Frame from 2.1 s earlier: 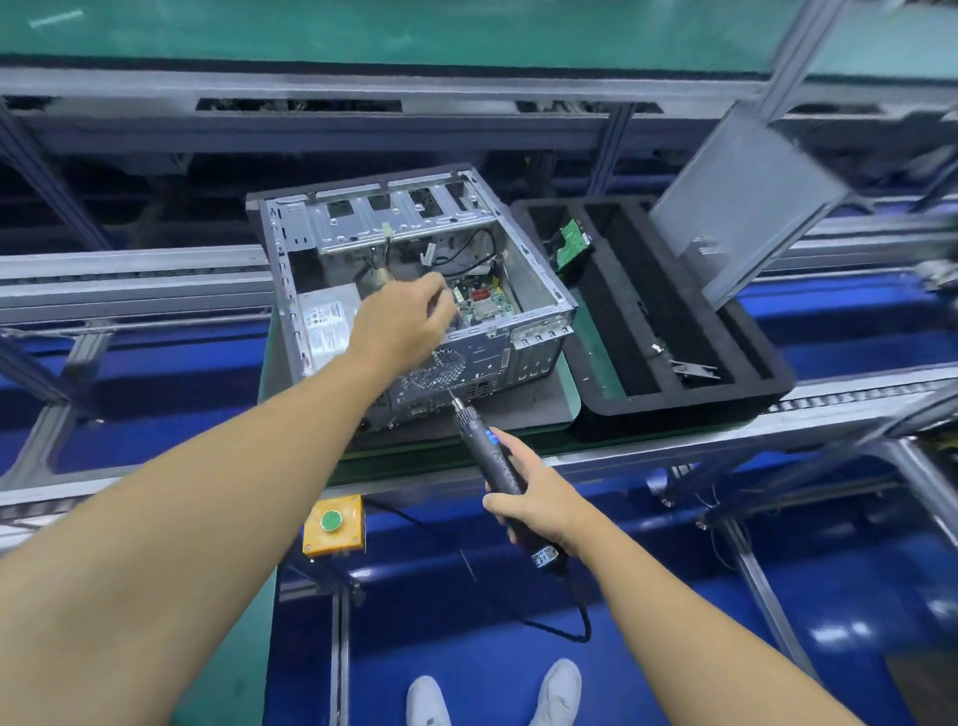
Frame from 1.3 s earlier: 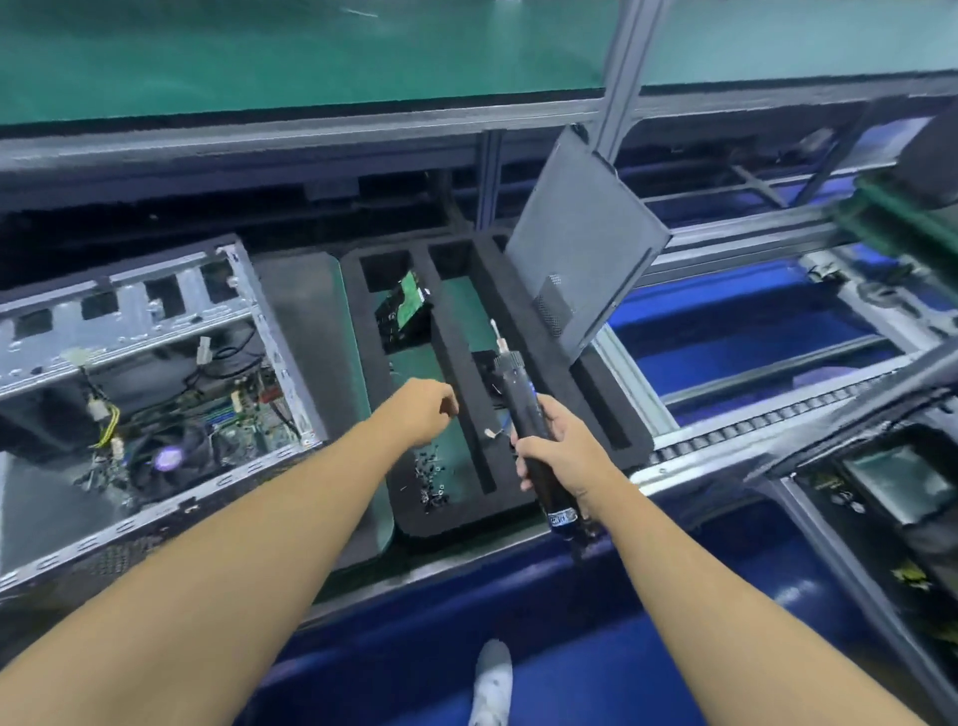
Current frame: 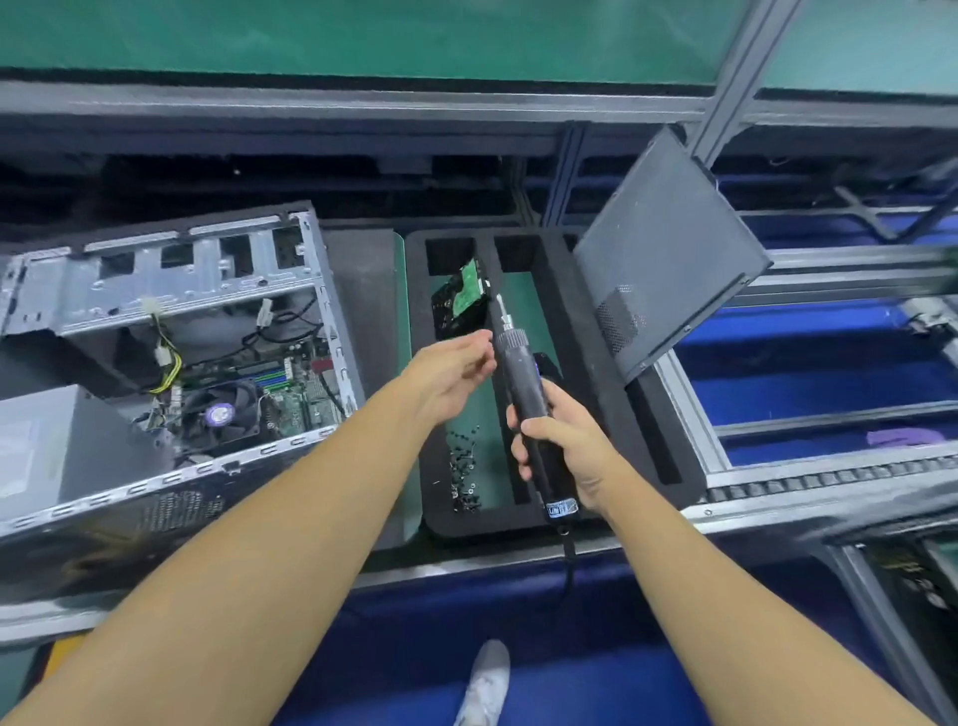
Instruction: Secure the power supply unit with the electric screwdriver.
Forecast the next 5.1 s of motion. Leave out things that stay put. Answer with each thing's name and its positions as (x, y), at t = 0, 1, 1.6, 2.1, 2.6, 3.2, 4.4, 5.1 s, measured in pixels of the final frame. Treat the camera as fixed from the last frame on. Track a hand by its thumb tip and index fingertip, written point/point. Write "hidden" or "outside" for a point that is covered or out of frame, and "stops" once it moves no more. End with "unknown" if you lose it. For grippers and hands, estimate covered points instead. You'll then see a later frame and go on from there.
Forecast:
black electric screwdriver: (534, 419) (103, 683) outside outside outside outside outside (506, 462)
left hand: (489, 346)/(495, 340) outside/(2, 453) outside outside outside outside/(2, 496) outside (431, 403)/(449, 410)
right hand: (516, 429)/(505, 396) outside/(77, 656) outside outside/(9, 653) outside/(2, 636) outside outside/(40, 610) (483, 484)/(490, 415)

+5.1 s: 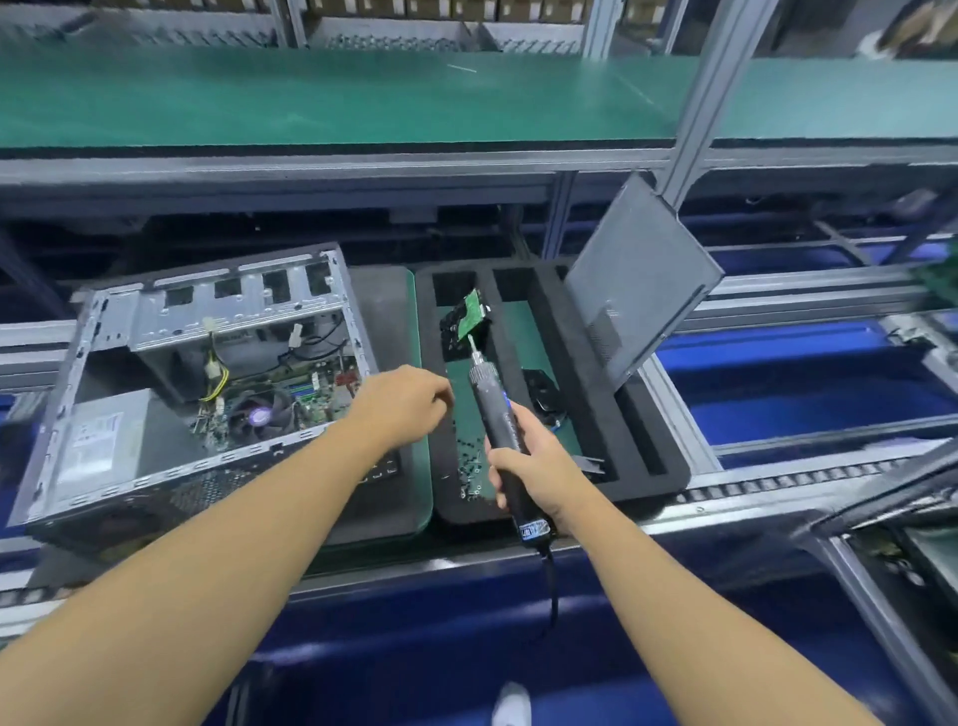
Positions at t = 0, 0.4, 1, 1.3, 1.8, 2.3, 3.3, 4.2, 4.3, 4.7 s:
black electric screwdriver: (506, 443) (570, 420) (584, 420) (576, 414) (544, 421) (534, 444) (405, 569) outside outside (117, 713)
left hand: (441, 396)/(456, 403) (475, 419)/(483, 422) (465, 431)/(479, 432) (478, 410)/(485, 417) (469, 335)/(479, 340) (465, 343)/(479, 348) (350, 409)/(370, 417) (87, 515)/(106, 452) stops
right hand: (486, 460)/(491, 406) (558, 429)/(557, 390) (574, 430)/(564, 395) (566, 425)/(555, 387) (532, 439)/(516, 388) (523, 465)/(505, 406) (382, 598)/(382, 500) outside/(139, 636) outside/(133, 633) outside/(136, 622)

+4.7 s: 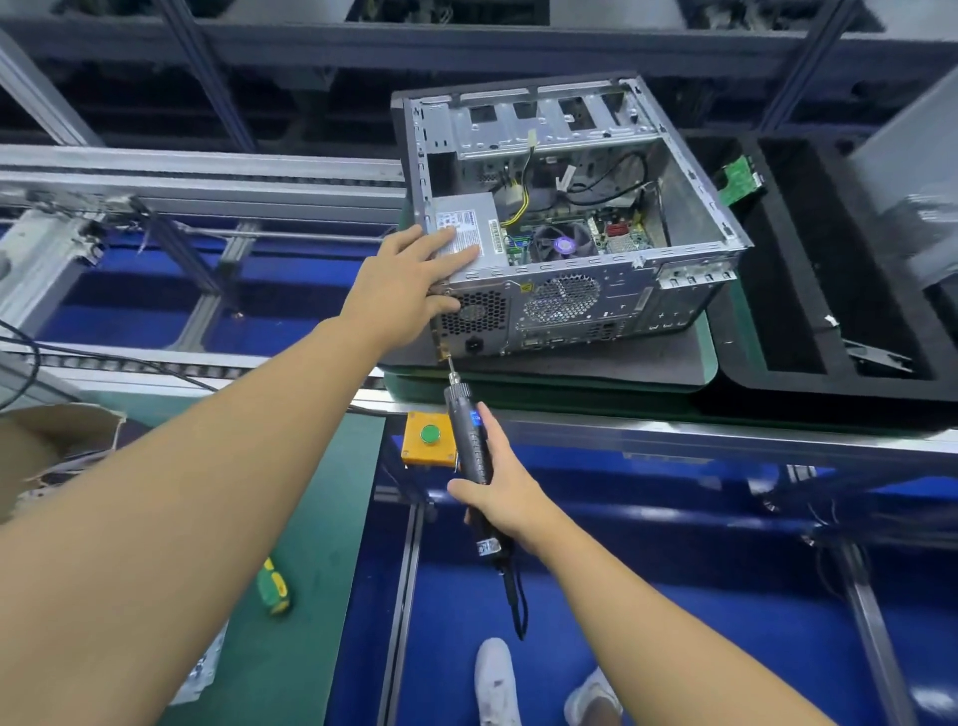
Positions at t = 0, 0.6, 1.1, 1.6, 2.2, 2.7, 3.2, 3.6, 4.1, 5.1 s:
black electric screwdriver: (473, 466) (476, 459) (467, 459) (465, 455) (469, 454) (519, 465) (615, 418) (720, 286) (720, 220) (227, 382)
open desktop computer case: (566, 222) (566, 222) (566, 222) (566, 222) (566, 222) (566, 222) (561, 219) (542, 205) (535, 203) (530, 215)
left hand: (456, 297)/(471, 243) (456, 298)/(468, 245) (454, 298)/(469, 243) (454, 296)/(469, 243) (455, 298)/(468, 244) (459, 302)/(469, 250) (446, 287)/(459, 285) (398, 251)/(417, 253) (555, 259)/(551, 256) (205, 393)/(220, 396)
right hand: (449, 486)/(476, 401) (451, 479)/(477, 395) (443, 471)/(475, 394) (442, 469)/(475, 394) (439, 467)/(467, 398) (498, 487)/(501, 405) (580, 432)/(576, 358) (663, 308)/(670, 274) (663, 257)/(667, 229) (255, 396)/(247, 369)

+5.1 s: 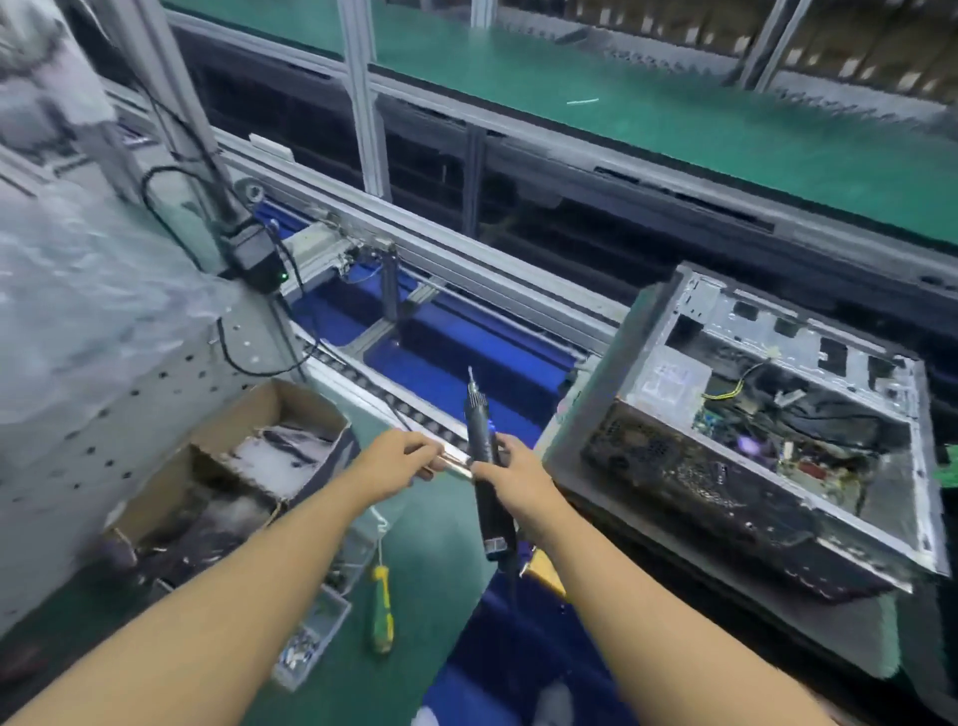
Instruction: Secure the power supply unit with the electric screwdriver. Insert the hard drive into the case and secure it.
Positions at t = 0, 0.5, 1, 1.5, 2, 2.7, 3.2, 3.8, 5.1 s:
black electric screwdriver: (485, 469) (431, 532) (436, 529) (451, 533) hidden hidden hidden hidden hidden
hard drive with green circuit board: (948, 469) (948, 469) (948, 469) (948, 469) (948, 469) (948, 469) (948, 469) outside outside
left hand: (433, 449)/(444, 458) (395, 520)/(397, 516) (400, 513)/(408, 512) (523, 368)/(528, 374) (783, 382)/(784, 391) outside outside (955, 473)/outside outside
right hand: (471, 472)/(473, 447) (424, 533)/(435, 513) (419, 512)/(447, 497) (542, 403)/(546, 388) (833, 429)/(848, 412) outside outside outside outside

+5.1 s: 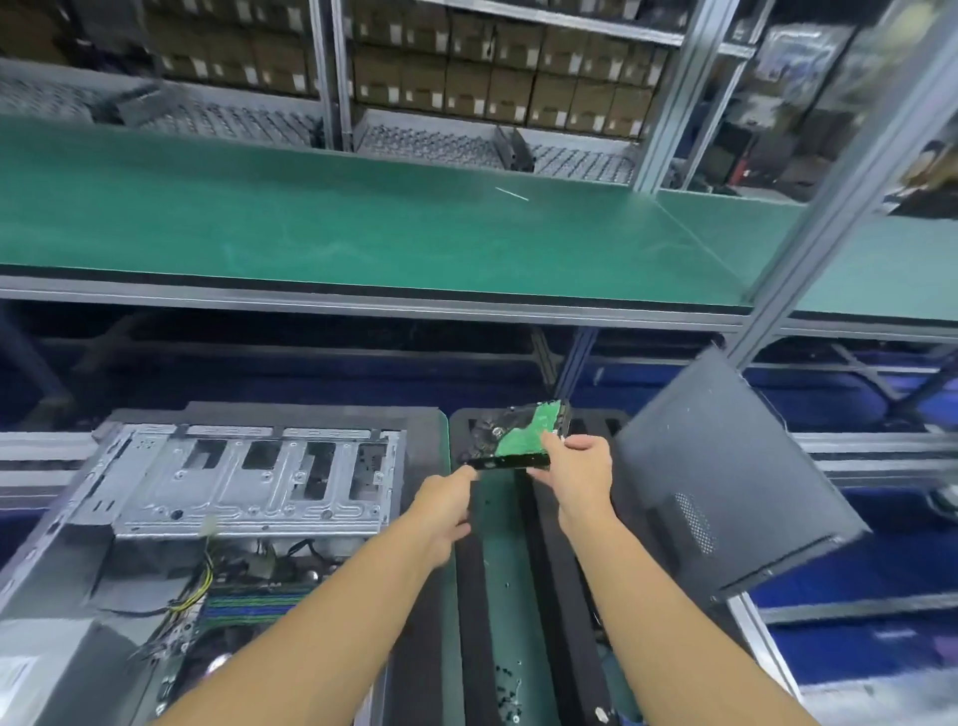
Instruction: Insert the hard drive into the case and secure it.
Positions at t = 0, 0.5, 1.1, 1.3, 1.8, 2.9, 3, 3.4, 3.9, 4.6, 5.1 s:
hard drive with green circuit board: (516, 436) (381, 479) (291, 623) (304, 618) (323, 591) (331, 503) stops
left hand: (474, 473)/(463, 483) (361, 532)/(375, 510) (248, 643)/(263, 655) (267, 636)/(285, 638) (285, 598)/(310, 577) (302, 574)/(286, 542) (301, 564)/(286, 542) (295, 566)/(290, 565) (287, 588)/(294, 587) (226, 651)/(240, 655) (156, 649)/(176, 641)
right hand: (544, 438)/(565, 439) (381, 545)/(443, 504) (249, 684)/(300, 654) (270, 675)/(311, 643) (307, 634)/(334, 601) (341, 556)/(374, 551) (346, 551)/(368, 546) (334, 549)/(356, 546) (268, 639)/(271, 658) (282, 681)/(293, 709) (235, 644)/(243, 668)

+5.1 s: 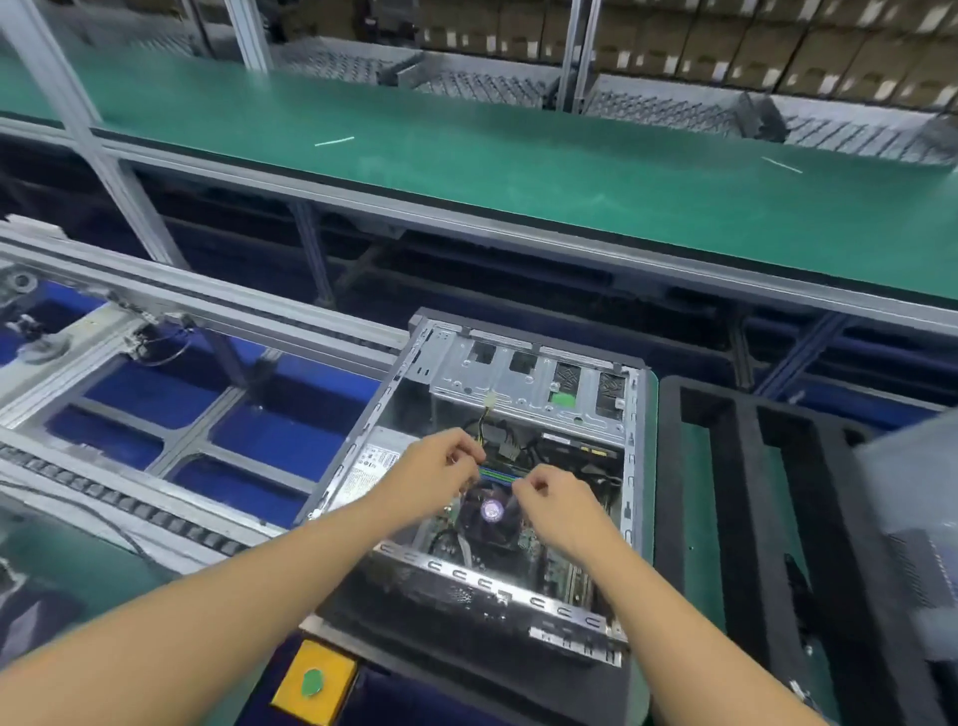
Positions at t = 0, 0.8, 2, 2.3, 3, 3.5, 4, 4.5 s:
black electric screwdriver: hidden outside (24, 691) (61, 590) (728, 548) (849, 574) (877, 565) (871, 554)
left hand: (471, 460)/(485, 459) (167, 516)/(172, 505) (109, 658)/(122, 644) (185, 553)/(197, 525) (674, 500)/(660, 467) (705, 511)/(725, 515) (702, 548)/(698, 538) (688, 553)/(687, 554)
right hand: (516, 479)/(516, 499) (177, 511)/(177, 528) outside/(131, 678) (159, 601)/(194, 566) (640, 525)/(650, 507) (785, 572)/(800, 562) (795, 574)/(804, 550) (781, 574)/(798, 557)

